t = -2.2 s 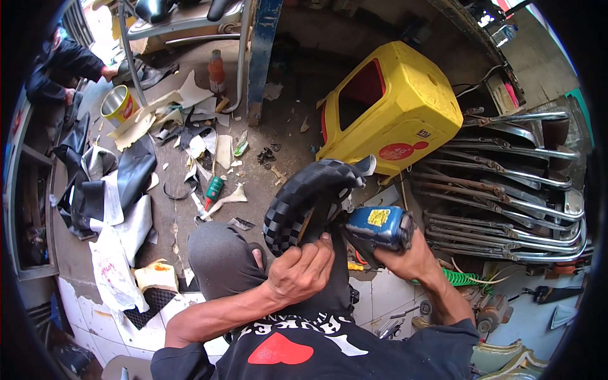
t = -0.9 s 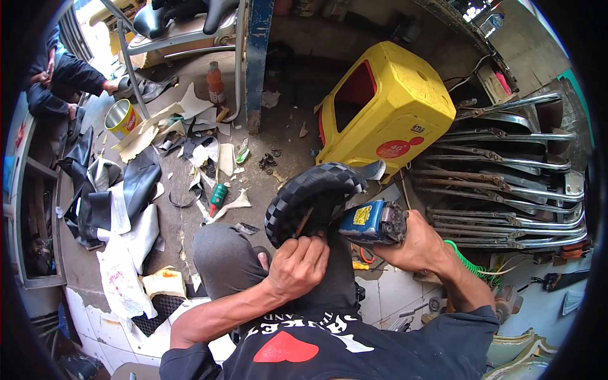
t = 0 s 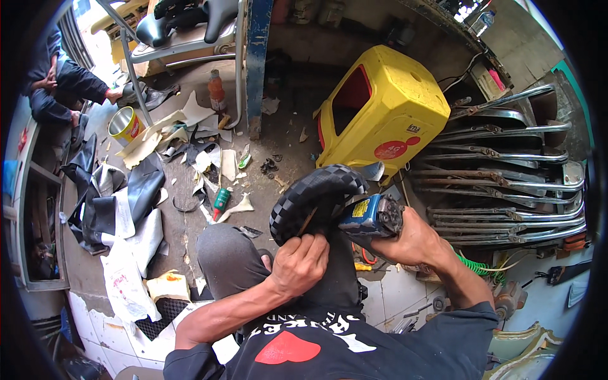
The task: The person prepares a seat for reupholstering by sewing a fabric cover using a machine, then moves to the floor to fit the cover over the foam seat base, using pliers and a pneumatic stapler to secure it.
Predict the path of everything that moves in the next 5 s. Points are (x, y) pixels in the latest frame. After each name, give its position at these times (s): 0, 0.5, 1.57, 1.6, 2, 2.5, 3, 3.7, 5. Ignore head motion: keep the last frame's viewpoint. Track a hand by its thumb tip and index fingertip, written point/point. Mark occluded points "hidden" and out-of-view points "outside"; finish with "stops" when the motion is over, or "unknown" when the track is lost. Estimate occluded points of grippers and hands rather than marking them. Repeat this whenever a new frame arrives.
black checkered bicycle seat: (316, 199) (312, 198) (269, 184) (270, 185) (277, 186) stops
blue pneumatic stapler: (369, 217) (375, 221) (379, 259) (379, 259) (377, 253) (363, 232) (354, 225) (372, 250) (365, 253)
left hand: (319, 247)/(319, 244) (316, 247)/(318, 240) (280, 206)/(277, 202) (281, 208)/(278, 204) (335, 230)/(324, 209) (346, 242)/(337, 231) (331, 251)/(319, 251) (345, 260)/(333, 254) (343, 262)/(332, 254)
right hand: (370, 240)/(370, 230) (382, 244)/(379, 233) (375, 267)/(377, 274) (375, 267)/(377, 274) (378, 254)/(372, 247) (365, 233)/(357, 226) (384, 238)/(383, 240) (449, 273)/(448, 275) (444, 288)/(447, 286)

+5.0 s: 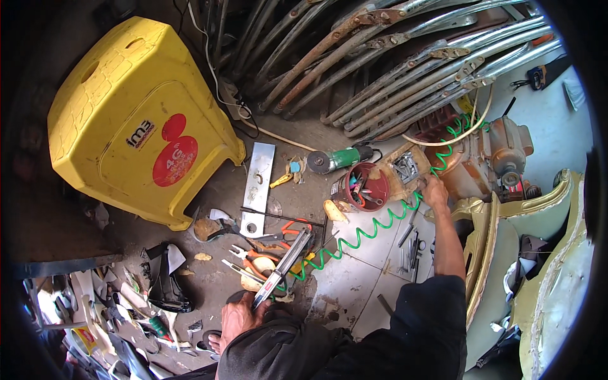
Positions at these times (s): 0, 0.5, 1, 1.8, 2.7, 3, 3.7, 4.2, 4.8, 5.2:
blue pneumatic stapler: (286, 264) (283, 263) (232, 231) (179, 225) (249, 268) (249, 267) (262, 274) stops
wooden box of staples: (405, 169) (405, 169) (406, 168) (395, 228) (372, 273) stops
left hand: (268, 304)/(254, 302) (266, 303)/(252, 300) (213, 294)/(208, 301) (168, 310)/(172, 325) (242, 311)/(228, 313) (247, 309)/(233, 317) (255, 318)/(236, 315) (252, 316)/(236, 318) (260, 313)/(237, 304) (259, 312)/(240, 306)
right hand: (420, 184)/(422, 178) (422, 195)/(422, 194) (411, 193)/(416, 176) (395, 259)/(395, 248) (306, 193)/(313, 190) (305, 284)/(309, 283) (279, 270)/(272, 263) (318, 258)/(316, 247) (279, 269)/(277, 262) (280, 273)/(276, 267)

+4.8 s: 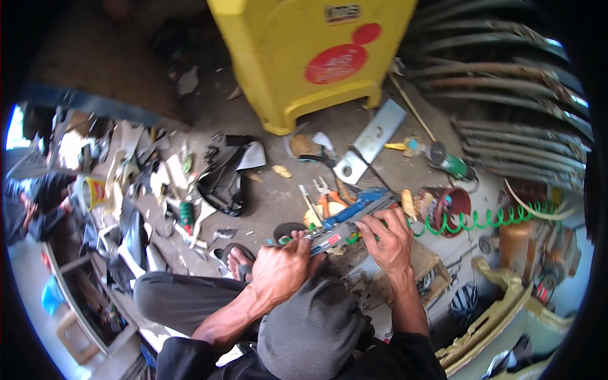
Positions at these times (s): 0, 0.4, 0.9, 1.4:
right hand: (362, 226)/(366, 218) (358, 230)/(360, 222) (351, 233)/(349, 223) (356, 227)/(349, 217)

